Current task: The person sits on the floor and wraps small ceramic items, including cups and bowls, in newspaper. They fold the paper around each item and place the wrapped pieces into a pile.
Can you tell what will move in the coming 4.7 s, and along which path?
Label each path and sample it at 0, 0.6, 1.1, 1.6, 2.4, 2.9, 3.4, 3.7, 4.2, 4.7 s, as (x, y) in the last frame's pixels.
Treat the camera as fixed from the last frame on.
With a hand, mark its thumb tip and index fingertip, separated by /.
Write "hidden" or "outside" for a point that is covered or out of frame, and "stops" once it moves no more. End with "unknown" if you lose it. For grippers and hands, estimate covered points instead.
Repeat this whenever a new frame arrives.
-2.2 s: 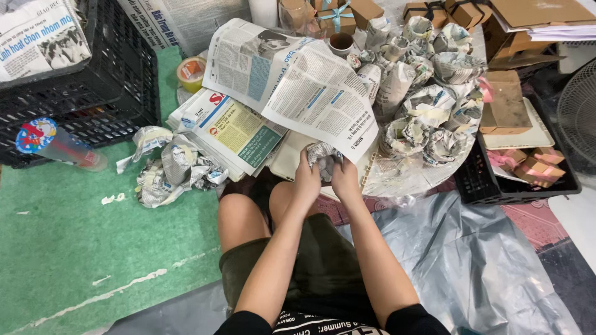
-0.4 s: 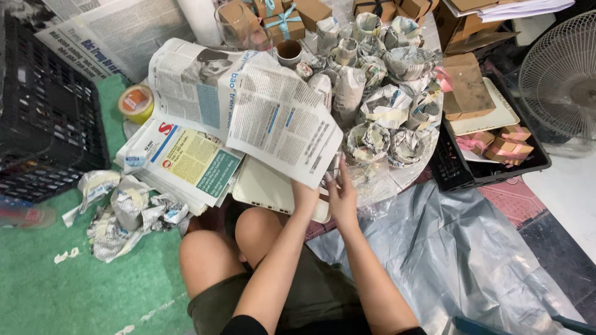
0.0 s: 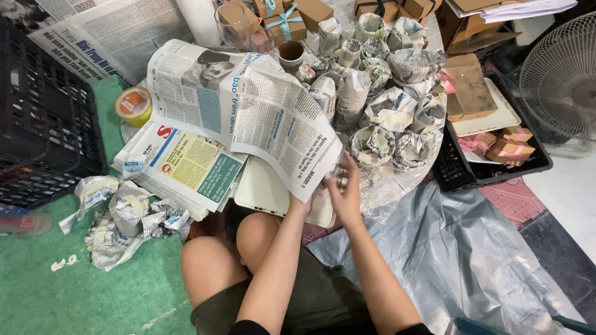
small newspaper-wrapped bundle: (337, 177) (338, 175) (333, 183) (333, 184) (335, 176) (328, 169) (335, 152) (337, 150) (325, 143) (325, 143)
large newspaper sheet: (240, 107) (240, 107) (240, 107) (240, 107) (240, 107) (240, 107) (240, 107) (235, 98) (238, 111) outside
left hand: (313, 170)/(311, 164) (314, 178)/(314, 171) (317, 181)/(316, 175) (316, 178)/(317, 173) (315, 176)/(316, 171) (319, 173)/(311, 162) (222, 142)/(206, 131) (291, 140)/(238, 133) (208, 107)/(205, 101) (19, 213)/outside
right hand: (329, 177)/(346, 155) (328, 181)/(347, 163) (331, 180)/(332, 175) (327, 181)/(327, 171) (332, 170)/(339, 156) (339, 156)/(337, 156) (334, 131)/(334, 129) (341, 122)/(341, 124) (276, 112)/(258, 54) (120, 107)/(100, 98)

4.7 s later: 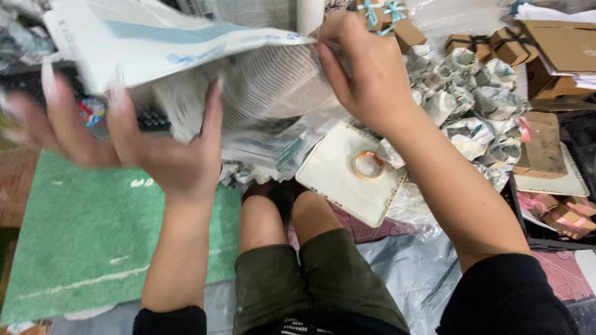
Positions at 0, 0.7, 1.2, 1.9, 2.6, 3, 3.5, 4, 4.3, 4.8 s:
large newspaper sheet: (200, 65) (98, 139) (153, 173) (152, 191) stops
small blue and white cup: hidden (300, 74) (300, 74) (303, 69) (337, 118) (369, 181) (371, 173) (364, 173) stops
thin masking tape roll: (367, 165) (367, 165) (367, 165) (367, 165) (367, 165) (367, 165) (340, 142) stops
left hand: (223, 104)/(130, 88) (172, 151)/(132, 124) (211, 156)/(183, 141) (328, 137)/(327, 128) (327, 131)/(325, 135) (352, 174)/(351, 165) (339, 157)/(339, 154) (379, 152)/(383, 136) (383, 152)/(390, 139) (283, 161)/(272, 138)
right hand: (326, 49)/(329, 36) (266, 133)/(260, 111) (337, 161)/(338, 151) (312, 93)/(308, 86) (345, 144)/(341, 137) (371, 205)/(369, 196) (372, 193)/(372, 183) (394, 163)/(395, 158) (387, 158)/(389, 157) (384, 165)/(396, 156)

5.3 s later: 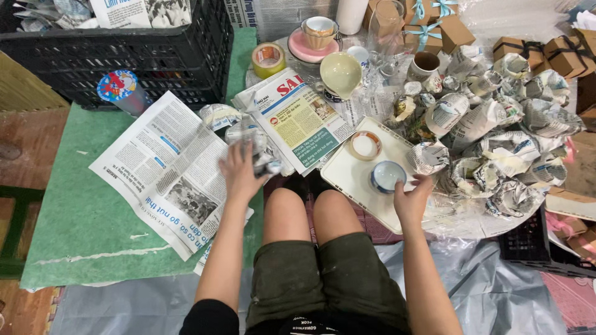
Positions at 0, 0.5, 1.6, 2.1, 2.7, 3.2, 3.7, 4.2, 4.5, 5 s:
small blue and white cup: (387, 177) (387, 177) (387, 177) (387, 177) (387, 177) (482, 208) (428, 183) (415, 176) (414, 183) (391, 161)
thin masking tape roll: (365, 145) (365, 145) (365, 145) (365, 145) (365, 145) (365, 145) (365, 145) (365, 145) (380, 146) (354, 118)
crumpled newspaper piece: (259, 156) (283, 137) (395, 183) (395, 184) (336, 142) (403, 149) (401, 194) (401, 193) (411, 203) (400, 177)
left hand: (266, 176)/(247, 143) (263, 139)/(259, 133) (326, 160)/(332, 155) (352, 146)/(349, 145) (282, 128)/(284, 126) (356, 130)/(357, 115) (365, 165)/(363, 156) (369, 163)/(364, 157) (381, 163)/(378, 159) (353, 139)/(349, 139)
right hand: (399, 182)/(418, 175) (367, 178)/(379, 164) (478, 196)/(473, 185) (441, 193)/(437, 189) (390, 203)/(402, 183) (473, 228)/(482, 228) (428, 205)/(437, 199) (411, 193)/(418, 191) (410, 197)/(416, 195) (388, 178)/(394, 175)

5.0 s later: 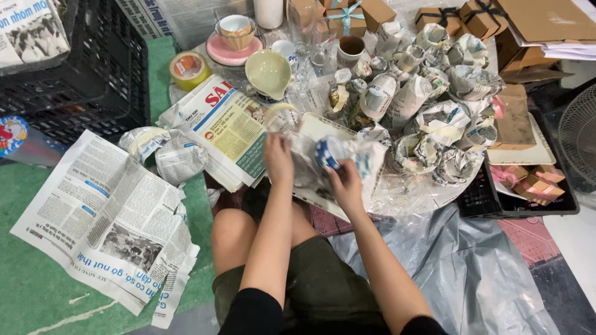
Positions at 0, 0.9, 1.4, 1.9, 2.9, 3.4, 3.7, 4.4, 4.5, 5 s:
small blue and white cup: (330, 154) (310, 155) (304, 159) (308, 162) hidden hidden hidden hidden hidden hidden
thin masking tape roll: (282, 119) (253, 121) stops
crumpled newspaper piece: (340, 167) (302, 170) (313, 166) (325, 166) (306, 163) (315, 160) (317, 159) (306, 156) stops
left hand: (288, 140)/(285, 140) (283, 160)/(261, 147) (275, 156)/(272, 154) (300, 167)/(302, 155) (287, 148)/(298, 150) (298, 178)/(301, 161) (308, 183)/(307, 159) (297, 174)/(298, 170) (299, 173)/(300, 169) (305, 171)/(302, 166)
right hand: (329, 171)/(334, 167) (314, 175)/(315, 168) (307, 181)/(305, 171) (342, 187)/(360, 173) (311, 191)/(315, 167) (320, 181)/(323, 171) (321, 181)/(326, 165) (306, 186)/(310, 167) (306, 181)/(309, 167) (310, 181)/(309, 167)

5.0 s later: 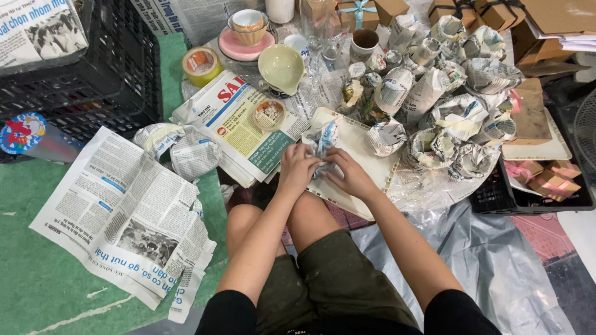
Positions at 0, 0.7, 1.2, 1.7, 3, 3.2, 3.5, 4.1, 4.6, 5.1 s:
crumpled newspaper piece: (322, 148) (323, 157) (321, 154) (324, 154) (330, 169) (330, 168) (331, 168) stops
left hand: (320, 166)/(317, 161) (316, 153)/(313, 147) (327, 154)/(315, 136) (322, 150)/(317, 145) (314, 161)/(314, 158) (319, 158)/(315, 157) (311, 150)/(303, 146) (313, 168)/(320, 155) (320, 167)/(320, 160) (321, 161)/(318, 150)
right hand: (326, 176)/(325, 162) (332, 182)/(328, 174) (329, 181)/(326, 173) (329, 182)/(324, 174) (349, 185)/(343, 178) (349, 185)/(344, 179) (348, 187)/(343, 179) (349, 183)/(343, 175) stops

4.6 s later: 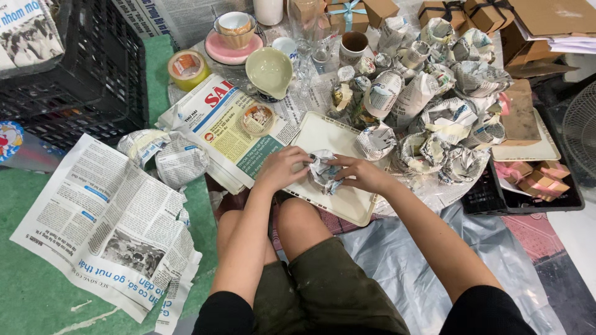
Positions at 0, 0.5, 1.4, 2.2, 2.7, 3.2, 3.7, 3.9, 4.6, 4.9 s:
crumpled newspaper piece: (324, 169) (323, 167) (321, 172) (319, 164) (321, 160) (323, 159) (323, 157) (322, 158) (327, 155) (329, 156)
left hand: (307, 169)/(308, 162) (310, 163)/(307, 151) (304, 166)/(303, 161) (304, 159)/(305, 149) (312, 158)/(313, 147) (317, 163)/(314, 144) (313, 180)/(317, 166) (315, 185)/(317, 169) (314, 173)/(315, 164) (317, 175)/(312, 165)
right hand: (342, 187)/(335, 181) (341, 185)/(336, 178) (343, 191)/(339, 186) (337, 182)/(334, 174) (332, 181)/(331, 173) (331, 181)/(329, 173) (327, 178)/(326, 169) (331, 167)/(328, 165) (333, 190)/(337, 177) (329, 190)/(334, 179)

